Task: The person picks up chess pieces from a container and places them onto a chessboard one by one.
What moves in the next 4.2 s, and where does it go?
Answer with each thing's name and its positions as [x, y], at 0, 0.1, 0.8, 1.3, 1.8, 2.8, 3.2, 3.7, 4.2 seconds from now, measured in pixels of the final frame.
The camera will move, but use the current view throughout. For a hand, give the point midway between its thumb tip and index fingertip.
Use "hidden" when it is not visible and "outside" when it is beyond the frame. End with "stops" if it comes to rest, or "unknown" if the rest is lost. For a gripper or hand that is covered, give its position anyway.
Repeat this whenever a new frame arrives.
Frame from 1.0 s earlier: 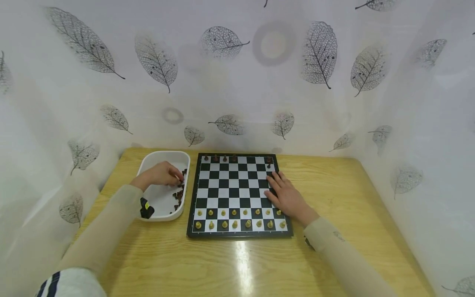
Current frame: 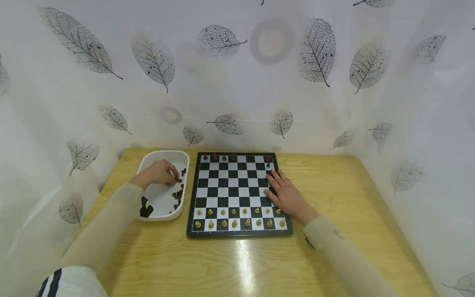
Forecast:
dark brown chess piece: [179, 180] [179, 180] [178, 179] [175, 165] [181, 155] [223, 151] [234, 152] [251, 153] [253, 155]
left hand: [175, 181] [175, 181] [176, 181] [176, 168] [185, 157] [225, 153] [238, 154] [253, 154] [257, 157]

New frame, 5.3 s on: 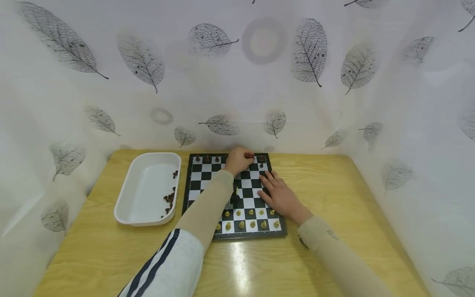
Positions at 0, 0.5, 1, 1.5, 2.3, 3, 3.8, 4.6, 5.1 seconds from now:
left hand: [254, 157] [254, 157] [254, 158] [255, 148] [207, 150] [174, 163] [172, 172] [172, 174] [169, 176]

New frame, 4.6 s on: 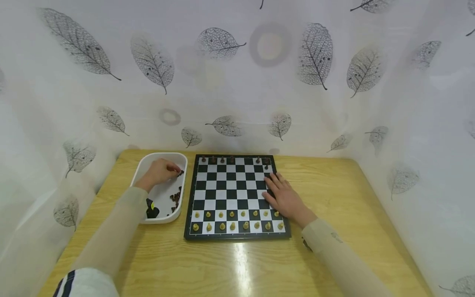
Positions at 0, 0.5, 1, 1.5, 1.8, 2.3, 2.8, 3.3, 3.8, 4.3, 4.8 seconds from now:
dark brown chess pawn: [179, 173] [176, 174] [174, 169] [171, 160] [172, 155] [188, 148] [207, 150] [230, 156] [246, 161] [258, 163] [259, 165]
left hand: [178, 173] [176, 175] [175, 170] [172, 161] [173, 156] [191, 150] [209, 151] [231, 158] [249, 163] [259, 164] [261, 165]

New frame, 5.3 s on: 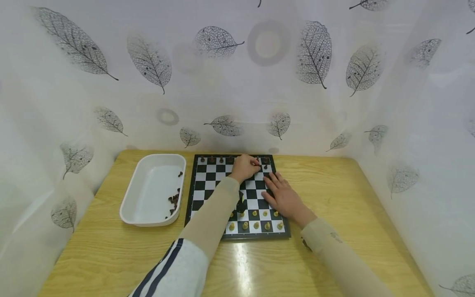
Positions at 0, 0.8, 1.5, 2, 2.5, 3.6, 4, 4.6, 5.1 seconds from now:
left hand: [260, 166] [259, 167] [245, 151] [208, 152] [184, 165] [174, 196] stops

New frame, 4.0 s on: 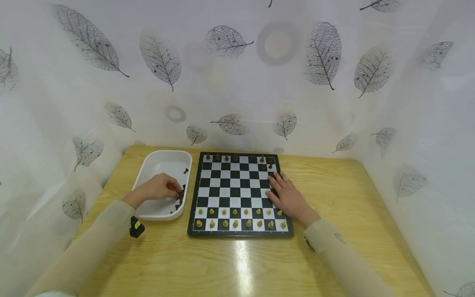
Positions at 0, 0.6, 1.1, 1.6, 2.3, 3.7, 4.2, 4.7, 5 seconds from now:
dark brown chess pawn: [178, 196] [179, 194] [179, 192] [177, 175] [195, 161] [241, 163] [250, 163] stops
left hand: [179, 195] [180, 195] [179, 195] [177, 179] [196, 162] [242, 165] [252, 165] stops

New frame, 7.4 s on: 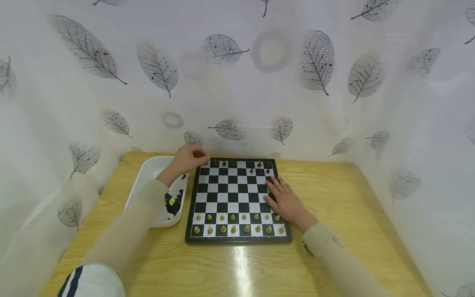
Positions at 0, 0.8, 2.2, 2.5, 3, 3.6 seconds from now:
left hand: [208, 159] [184, 174] [180, 194] [180, 196] [178, 196] [176, 195]

